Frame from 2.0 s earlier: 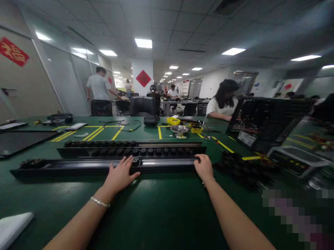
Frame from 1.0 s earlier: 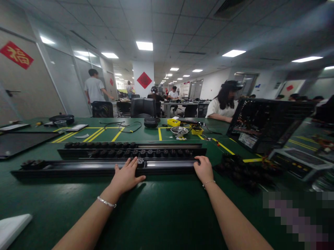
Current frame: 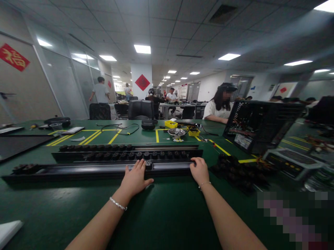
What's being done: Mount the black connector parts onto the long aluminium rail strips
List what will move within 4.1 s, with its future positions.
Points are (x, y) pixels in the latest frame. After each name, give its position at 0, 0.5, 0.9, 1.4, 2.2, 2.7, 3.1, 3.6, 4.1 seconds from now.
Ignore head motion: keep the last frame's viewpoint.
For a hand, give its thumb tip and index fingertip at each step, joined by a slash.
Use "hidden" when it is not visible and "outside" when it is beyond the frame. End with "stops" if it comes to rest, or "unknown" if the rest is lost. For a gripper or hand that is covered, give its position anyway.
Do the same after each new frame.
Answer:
black wheeled connector: (149, 165) (151, 165) (152, 165) (155, 164) (158, 164) (160, 164) (162, 164) stops

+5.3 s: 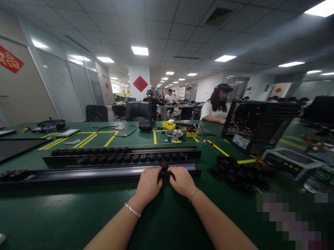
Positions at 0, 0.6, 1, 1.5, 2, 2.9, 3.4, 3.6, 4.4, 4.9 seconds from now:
black wheeled connector: (164, 167) (166, 167) (168, 168) (170, 167) (176, 166) (180, 165) (185, 163) (185, 164) (188, 163) (191, 162)
right hand: (171, 176)/(167, 173) (173, 175)/(169, 173) (174, 174)/(171, 173) (176, 172)/(175, 173) (176, 167)/(179, 172) (178, 167)/(179, 162) (183, 166)/(186, 159) (184, 166)/(187, 159) (185, 166)/(189, 158) (189, 166)/(191, 158)

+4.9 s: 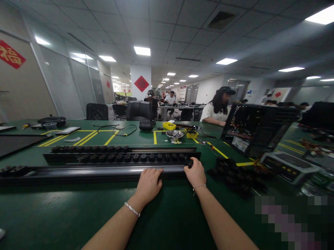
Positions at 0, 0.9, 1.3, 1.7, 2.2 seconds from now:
black wheeled connector: (190, 163) (195, 163) (198, 164) (201, 164) (204, 166)
right hand: (189, 167)/(191, 159) (192, 166)/(195, 160) (195, 166)/(198, 160) (198, 166)/(200, 161) (204, 167)/(203, 163)

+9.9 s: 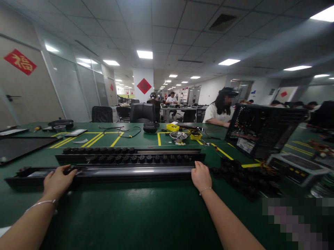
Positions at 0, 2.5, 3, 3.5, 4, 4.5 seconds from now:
black wheeled connector: (69, 169) hidden hidden (82, 169) (84, 169) (86, 169)

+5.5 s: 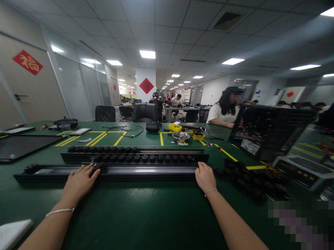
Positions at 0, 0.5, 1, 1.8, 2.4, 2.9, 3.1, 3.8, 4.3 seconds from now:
black wheeled connector: (97, 167) (99, 167) (101, 168) (106, 168) (108, 168) (111, 168) (112, 168) (115, 169) (117, 168)

